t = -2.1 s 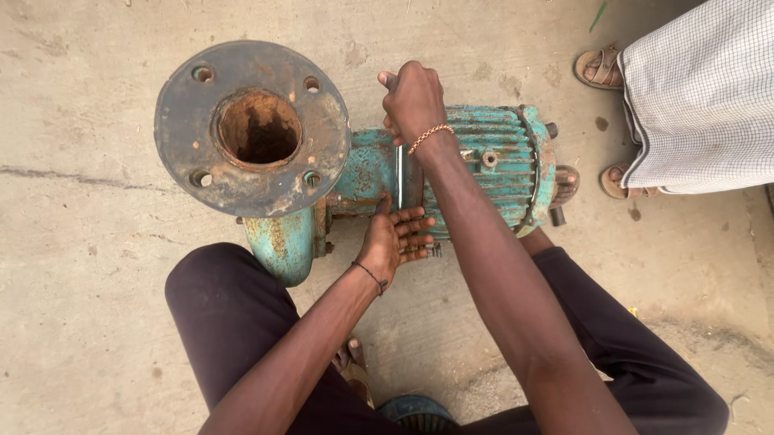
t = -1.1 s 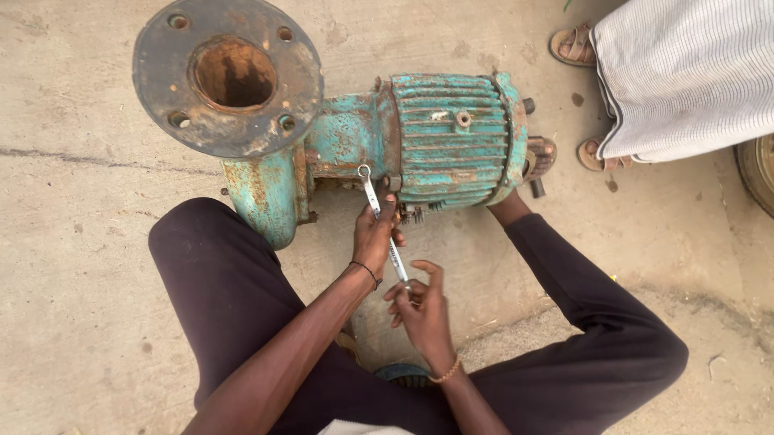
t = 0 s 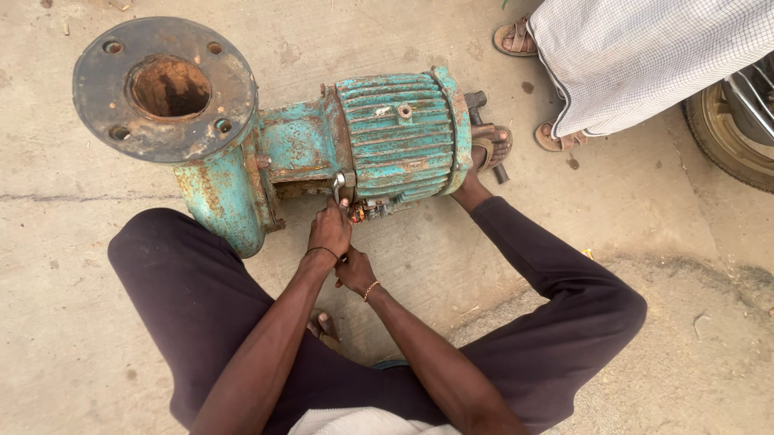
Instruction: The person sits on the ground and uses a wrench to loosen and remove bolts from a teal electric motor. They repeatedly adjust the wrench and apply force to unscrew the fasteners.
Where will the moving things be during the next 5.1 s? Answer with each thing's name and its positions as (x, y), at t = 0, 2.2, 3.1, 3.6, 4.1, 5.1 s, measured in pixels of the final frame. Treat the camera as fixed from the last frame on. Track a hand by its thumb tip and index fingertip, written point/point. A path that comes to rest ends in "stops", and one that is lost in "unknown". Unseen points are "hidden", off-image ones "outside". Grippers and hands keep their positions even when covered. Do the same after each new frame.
left hand: (344, 203)/(337, 211) (296, 183)/(349, 187) (341, 204)/(341, 208) (339, 204)/(328, 209) (335, 215)/(332, 209) (347, 199)/(358, 202)

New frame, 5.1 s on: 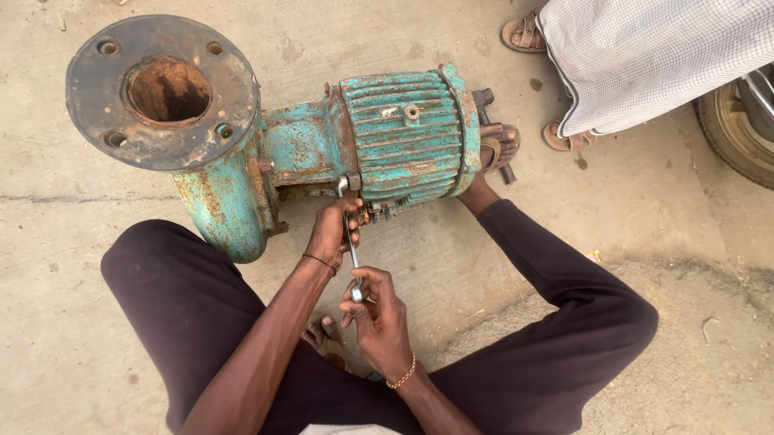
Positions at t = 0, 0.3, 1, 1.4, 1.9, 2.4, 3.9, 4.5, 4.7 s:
silver double-ended ring wrench: (351, 239) (344, 180) (323, 126) (314, 116) (339, 258) (337, 240) (352, 243) (333, 125) (333, 130)
left hand: (350, 202)/(361, 204) (329, 190)/(348, 199) (322, 188)/(350, 200) (310, 182)/(339, 193) (340, 216)/(347, 219) (335, 214)/(333, 207) (334, 199)/(368, 206) (312, 188)/(354, 193) (310, 189)/(350, 192)
right hand: (425, 138)/(418, 127) (352, 167)/(348, 147) (289, 56)/(302, 62) (298, 54)/(305, 67) (423, 135)/(411, 133) (435, 135)/(423, 126) (445, 124)/(422, 119) (304, 63)/(323, 77) (288, 50)/(314, 81)

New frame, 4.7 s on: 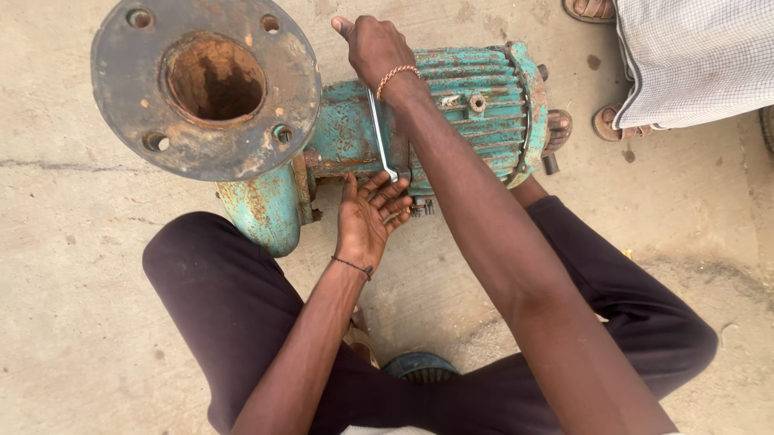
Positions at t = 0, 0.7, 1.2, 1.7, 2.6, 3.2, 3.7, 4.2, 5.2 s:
silver double-ended ring wrench: (373, 108) (369, 99) (374, 102) (372, 98) (365, 104) (390, 218) (367, 235) (380, 223) (418, 204)
left hand: (346, 175)/(388, 180) (344, 176)/(371, 181) (351, 174)/(379, 175) (393, 174)/(385, 171) (391, 174)/(385, 174) (361, 180)/(364, 172) (375, 192)/(360, 165) (374, 187)/(376, 162) (382, 188)/(396, 191)
right hand: (330, 9)/(355, 47) outside/(356, 46) outside/(355, 36) (341, 3)/(359, 42) (321, 21)/(337, 41) (433, 165)/(435, 165) (457, 142)/(455, 139) (464, 140)/(463, 133) (421, 198)/(425, 171)

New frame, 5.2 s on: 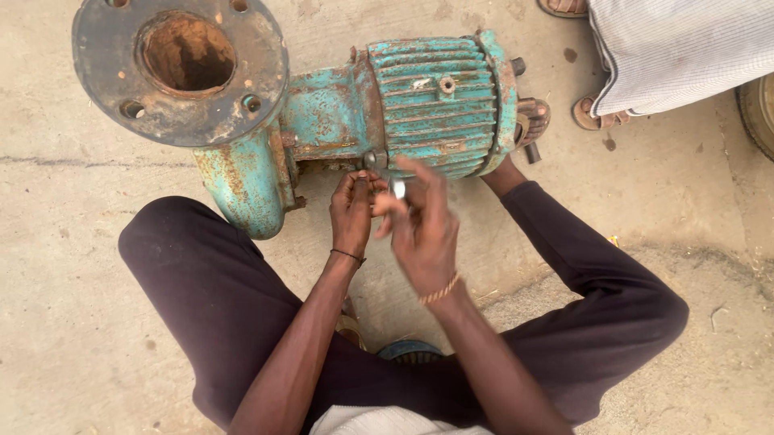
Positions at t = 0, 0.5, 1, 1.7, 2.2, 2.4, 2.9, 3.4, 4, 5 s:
silver double-ended ring wrench: (387, 179) (359, 98) (358, 93) (361, 92) (334, 95) (349, 115) (356, 232) (360, 209) (365, 190) (368, 203)
left hand: (362, 176)/(377, 180) (369, 169)/(374, 172) (377, 168)/(371, 164) (372, 172)/(368, 167) (357, 170)/(356, 164) (346, 168)/(354, 164) (363, 171)/(351, 157) (358, 170)/(355, 149) (357, 166)/(354, 146) (355, 153)/(355, 145)
right hand: (389, 173)/(393, 147) (334, 30)/(347, 49) (345, 39)/(358, 74) (346, 41)/(352, 74) (315, 44)/(332, 75) (336, 103)/(346, 116) (422, 138)/(419, 136) (408, 133)/(409, 121) (337, 212)/(336, 197) (361, 254)/(372, 219)

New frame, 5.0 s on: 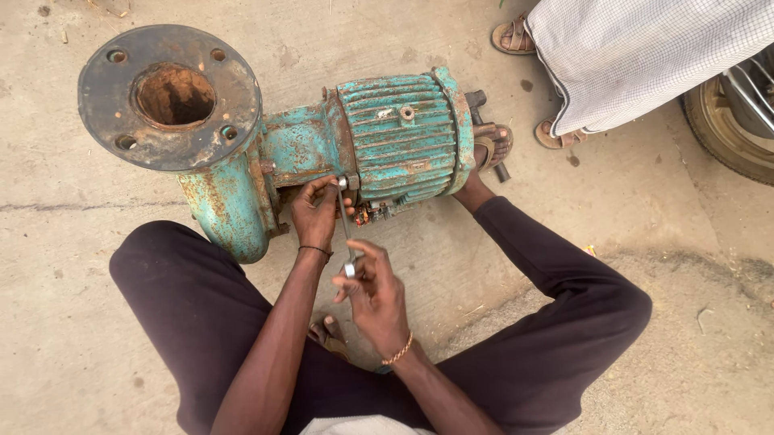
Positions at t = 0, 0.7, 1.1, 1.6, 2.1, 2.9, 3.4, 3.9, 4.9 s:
silver double-ended ring wrench: (346, 226) (324, 134) (328, 131) (348, 241) (344, 235) (338, 225) (353, 217) (329, 130) (323, 134)
left hand: (334, 183)/(334, 176) (356, 197)/(334, 174) (345, 201)/(331, 172) (342, 197)/(344, 183) (326, 205)/(324, 182) (339, 195)/(338, 173) (334, 188)/(337, 181) (356, 196)/(343, 188) (354, 195)/(352, 192)
right hand: (339, 270)/(347, 236) (284, 65)/(302, 89) (303, 73)/(315, 106) (378, 263)/(348, 256) (352, 262)/(347, 256) (384, 179)/(383, 170) (379, 191)/(374, 178) (332, 85)/(326, 75) (310, 112)/(326, 122)

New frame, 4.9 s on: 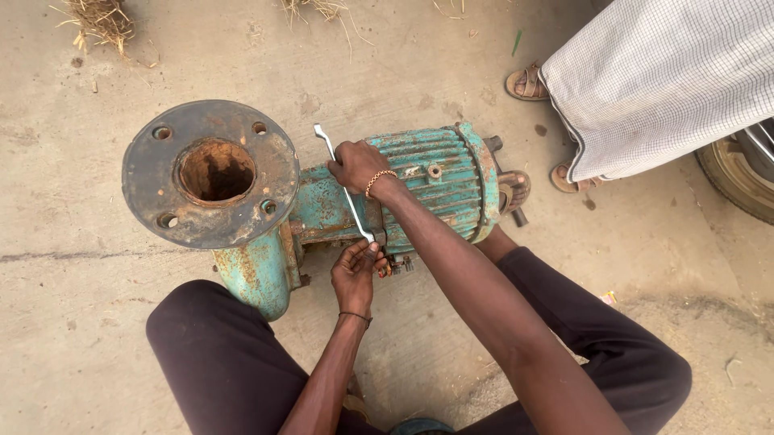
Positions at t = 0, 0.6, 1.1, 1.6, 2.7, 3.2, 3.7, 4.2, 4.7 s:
silver double-ended ring wrench: (343, 185) (338, 185) (373, 299) (370, 284) (366, 294) (358, 214) (353, 186) (365, 184) (337, 188)
left hand: (374, 245)/(371, 241) (367, 244)/(363, 243) (361, 252)/(351, 236) (369, 255)/(356, 237) (364, 247)/(358, 223) (366, 250)/(355, 236) (376, 248)/(362, 232) (380, 250)/(362, 227) (373, 248)/(356, 234)
right hand: (332, 163)/(346, 172) (328, 160)/(338, 167) (393, 325)/(377, 305) (401, 230)/(407, 215) (414, 198)/(418, 191) (349, 184)/(355, 165) (330, 139)/(344, 155) (350, 130)/(362, 141) (312, 139)/(319, 147)

